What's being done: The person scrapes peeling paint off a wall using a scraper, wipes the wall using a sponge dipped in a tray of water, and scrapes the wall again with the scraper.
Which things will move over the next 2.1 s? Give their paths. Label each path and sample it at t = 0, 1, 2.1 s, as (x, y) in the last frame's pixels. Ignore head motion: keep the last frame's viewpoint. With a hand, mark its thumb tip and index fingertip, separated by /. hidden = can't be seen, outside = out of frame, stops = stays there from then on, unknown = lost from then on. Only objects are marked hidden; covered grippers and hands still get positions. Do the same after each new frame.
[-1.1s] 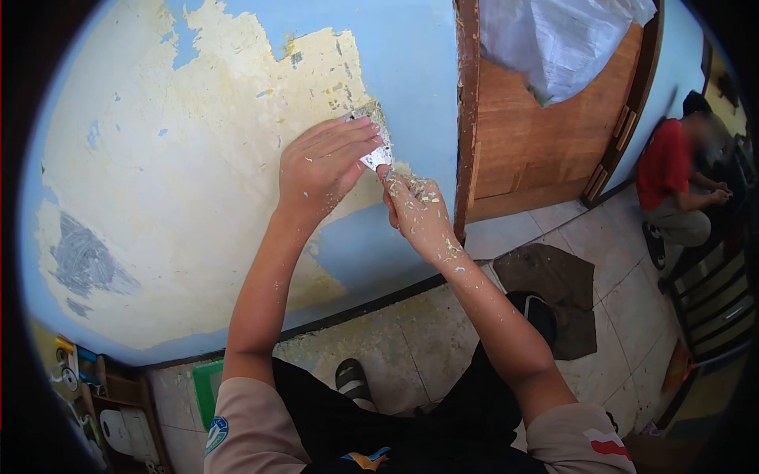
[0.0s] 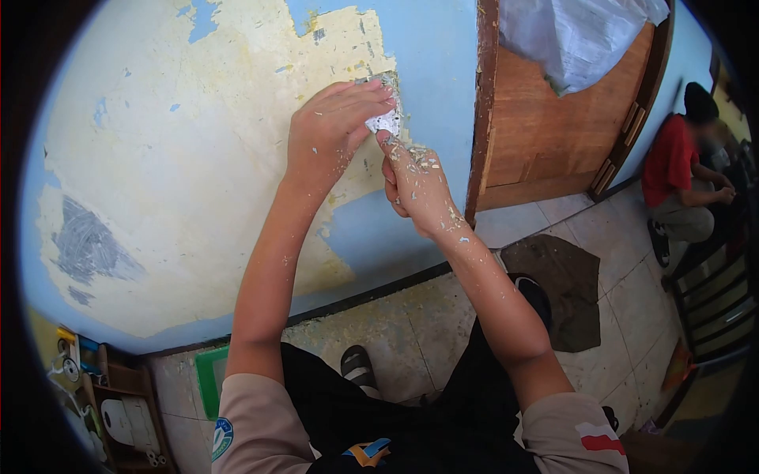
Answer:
metal paint scraper: (383, 114) (377, 67) (364, 70)
left hand: (368, 117)/(390, 97) (359, 75)/(384, 52) (343, 75)/(372, 50)
right hand: (382, 130)/(395, 175) (376, 85)/(392, 132) (360, 87)/(371, 134)

